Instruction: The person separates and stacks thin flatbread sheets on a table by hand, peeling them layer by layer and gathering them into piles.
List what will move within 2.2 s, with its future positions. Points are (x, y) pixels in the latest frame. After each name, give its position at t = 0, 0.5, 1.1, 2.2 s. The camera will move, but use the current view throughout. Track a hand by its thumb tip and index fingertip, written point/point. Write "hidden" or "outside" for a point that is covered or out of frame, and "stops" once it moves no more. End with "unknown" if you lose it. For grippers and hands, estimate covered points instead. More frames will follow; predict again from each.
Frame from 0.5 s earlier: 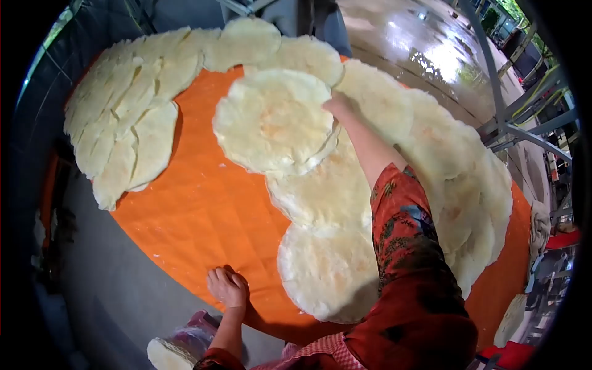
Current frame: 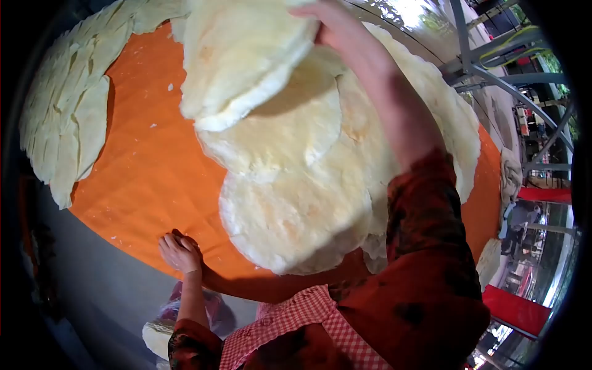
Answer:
round flatbread sheets with browned center: (242, 54) (270, 101) (317, 125) (303, 187)
right hand: (288, 16)/(286, 13) (318, 99)/(324, 97) (379, 125)/(379, 118) (382, 198)/(380, 186)

